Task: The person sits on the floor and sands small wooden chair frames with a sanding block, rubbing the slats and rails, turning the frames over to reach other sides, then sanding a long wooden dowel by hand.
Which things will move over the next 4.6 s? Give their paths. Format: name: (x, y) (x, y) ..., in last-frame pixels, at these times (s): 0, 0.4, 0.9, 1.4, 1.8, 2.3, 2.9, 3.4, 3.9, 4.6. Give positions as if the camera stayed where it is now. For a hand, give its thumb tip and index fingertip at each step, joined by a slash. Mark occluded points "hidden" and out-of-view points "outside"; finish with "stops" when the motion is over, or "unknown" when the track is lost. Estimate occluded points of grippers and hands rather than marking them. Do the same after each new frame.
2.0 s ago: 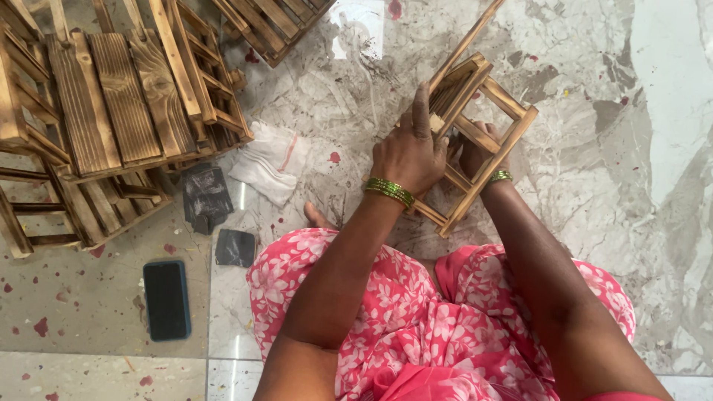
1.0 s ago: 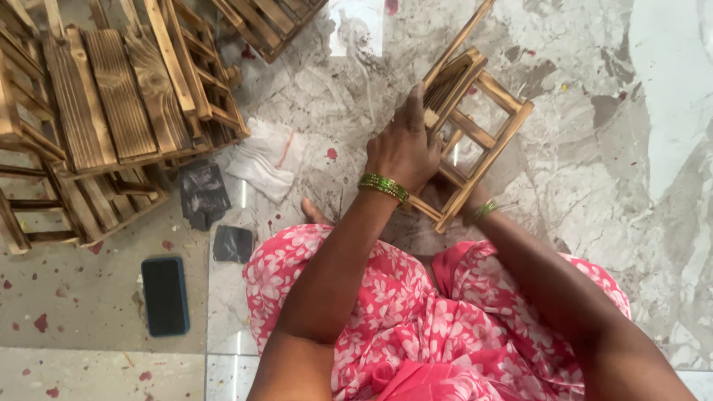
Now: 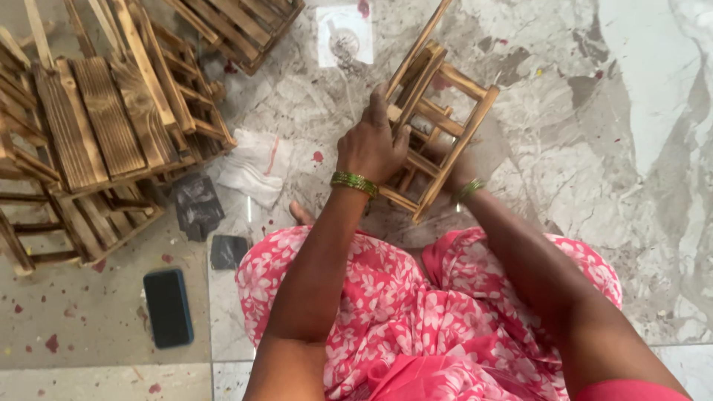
small wooden cart frame with long T-shaped pole: (429, 120) (433, 119) (433, 119) (432, 118) (433, 117) (433, 115) (426, 113) (449, 147) stops
small dark folded sandpaper piece: hidden hidden hidden hidden hidden hidden (422, 151) (416, 187) stops
left hand: (404, 127)/(379, 78) (408, 127)/(383, 81) (409, 126)/(385, 86) (408, 125)/(387, 88) (409, 123)/(388, 89) (409, 121)/(388, 85) (392, 143)/(377, 106) (404, 148)/(412, 128) (414, 141)/(418, 130) (410, 141)/(413, 131)
right hand: (424, 142)/(409, 144) (418, 151)/(405, 141) (408, 171)/(403, 162) (428, 135)/(421, 135) (440, 121)/(440, 118) (413, 166)/(410, 150) (439, 153)/(433, 150) (433, 192)/(422, 187) (422, 164)/(415, 157) (431, 184)/(424, 179)

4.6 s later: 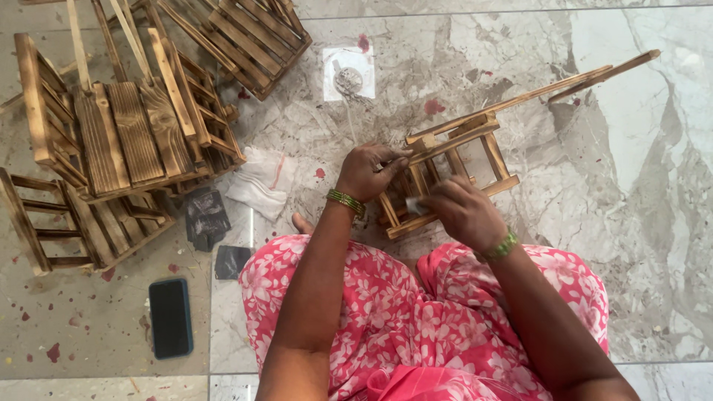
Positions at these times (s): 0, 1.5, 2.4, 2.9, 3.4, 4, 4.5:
small wooden cart frame with long T-shaped pole: (443, 169) (438, 166) (416, 173) (414, 180) (411, 180) (416, 175) (421, 171)
small dark folded sandpaper piece: (416, 205) (424, 162) hidden hidden hidden hidden hidden
left hand: (407, 162)/(409, 153) (400, 154)/(405, 137) (375, 149)/(371, 144) (367, 179)/(370, 168) (370, 177)/(372, 171) (389, 171)/(394, 164) (403, 180)/(408, 174)
right hand: (426, 202)/(420, 197) (434, 173)/(430, 163) (423, 171)/(442, 151) (440, 166)/(453, 146) (445, 167)/(451, 145) (451, 164)/(452, 142) (429, 177)/(426, 151)

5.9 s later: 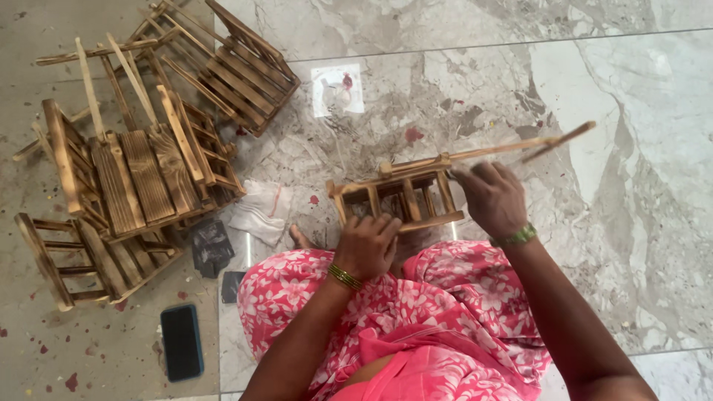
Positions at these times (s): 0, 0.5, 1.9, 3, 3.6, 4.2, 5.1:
small wooden cart frame with long T-shaped pole: (401, 195) (393, 211) (394, 211) (392, 212) (392, 212) (394, 214) (400, 222)
small dark folded sandpaper piece: (458, 172) (443, 195) (442, 206) (444, 198) (448, 215) (451, 232) (433, 184)
left hand: (394, 240)/(395, 220) (412, 246)/(397, 237) (409, 247)/(397, 238) (407, 249)/(398, 239) (405, 249)/(398, 238) (408, 252)/(399, 242) (419, 276)/(407, 262)
right hand: (458, 179)/(450, 177) (446, 200)/(437, 199) (446, 210)/(436, 211) (446, 206)/(440, 207) (446, 220)/(441, 219) (458, 226)/(451, 225) (432, 184)/(437, 183)

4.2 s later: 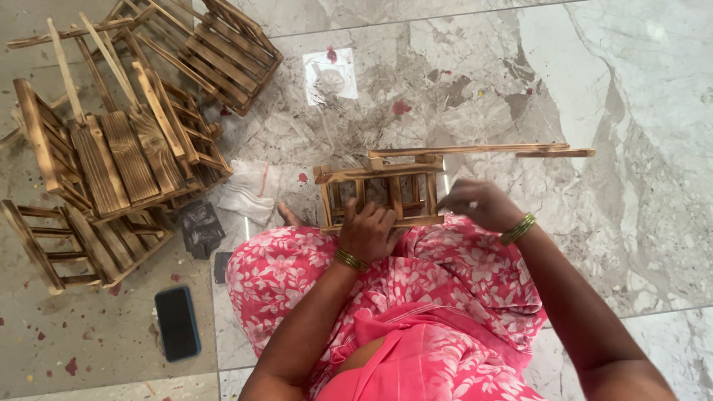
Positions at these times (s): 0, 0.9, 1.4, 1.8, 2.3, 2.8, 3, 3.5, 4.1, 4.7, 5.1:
small wooden cart frame with long T-shaped pole: (385, 192) (391, 199) (391, 198) (390, 196) (386, 199) (377, 199) stops
small dark folded sandpaper piece: (443, 207) (424, 160) (428, 166) (427, 163) (452, 145) (432, 157) (502, 139) (495, 131) (505, 133) (488, 139) (510, 132)
left hand: (401, 229)/(391, 219) (413, 252)/(401, 238) (414, 249)/(402, 235) (413, 247)/(401, 234) (412, 248)/(396, 238) (406, 239)/(390, 232) stops
right hand: (450, 201)/(444, 200) (423, 160)/(428, 159) (420, 168)/(430, 164) (418, 161)/(432, 158) (441, 146)/(454, 149) (442, 152)/(439, 149) (496, 136)/(494, 135) (482, 125)/(481, 120) (494, 123)/(497, 128) (480, 131)/(479, 133) (501, 127)/(504, 134)

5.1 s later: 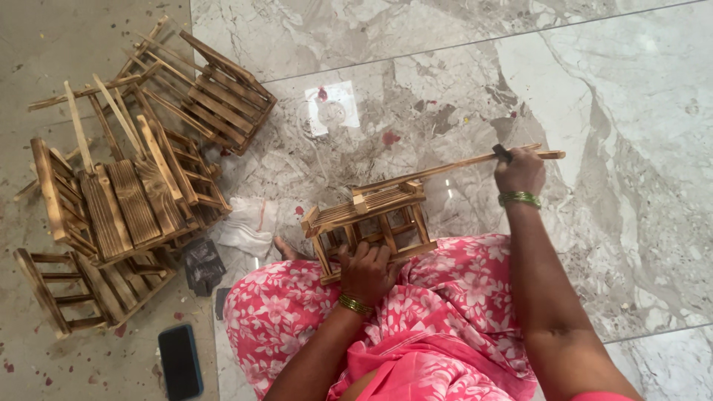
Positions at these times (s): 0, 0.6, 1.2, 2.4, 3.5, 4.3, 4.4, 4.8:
small wooden cart frame with long T-shaped pole: (371, 224) (353, 206) (346, 203) (323, 129) (313, 131) (316, 127) stops
small dark folded sandpaper piece: (501, 153) (515, 169) (480, 184) (453, 203) (469, 176) (457, 192) (445, 205) (448, 193)
left hand: (404, 260)/(387, 254) (363, 218)/(357, 212) (346, 170)/(332, 173) (379, 189)/(372, 171) (401, 240)/(405, 231) (399, 249)/(406, 237) (399, 250)/(406, 239) (401, 241)/(408, 234)
right hand: (492, 149)/(497, 155) (503, 166)/(510, 163) (469, 185)/(471, 174) (446, 206)/(450, 202) (461, 184)/(456, 179) (453, 194)/(448, 189) (447, 199)/(441, 196) (445, 192)/(439, 189)

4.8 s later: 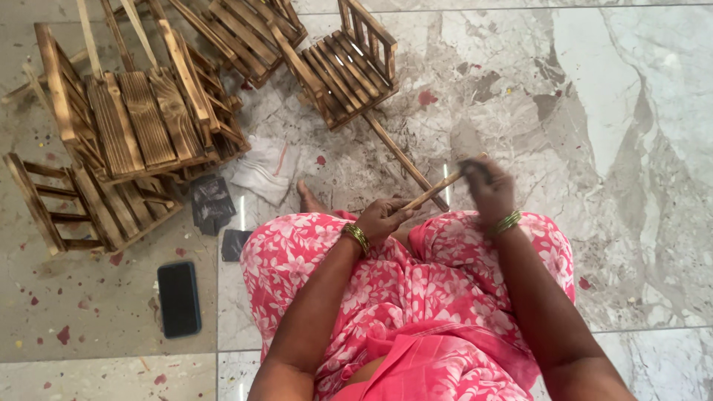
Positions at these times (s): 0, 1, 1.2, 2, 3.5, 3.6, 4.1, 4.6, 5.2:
small dark folded sandpaper piece: (471, 168) (475, 163) (461, 171) (476, 163) (467, 169) (464, 171) (453, 181) stops
left hand: (413, 211)/(420, 205) (406, 214)/(412, 206) (406, 215)/(411, 207) (406, 216)/(410, 209) (406, 217)/(412, 208) (406, 217)/(413, 207) (408, 210)/(419, 206) (423, 204)/(432, 196) (427, 206)/(436, 198)
right hand: (468, 167)/(463, 163) (470, 161)/(465, 158) (464, 166)/(460, 163) (471, 163)/(467, 164) (466, 166)/(461, 164) (464, 167)/(460, 164) (456, 181)/(449, 176) stops

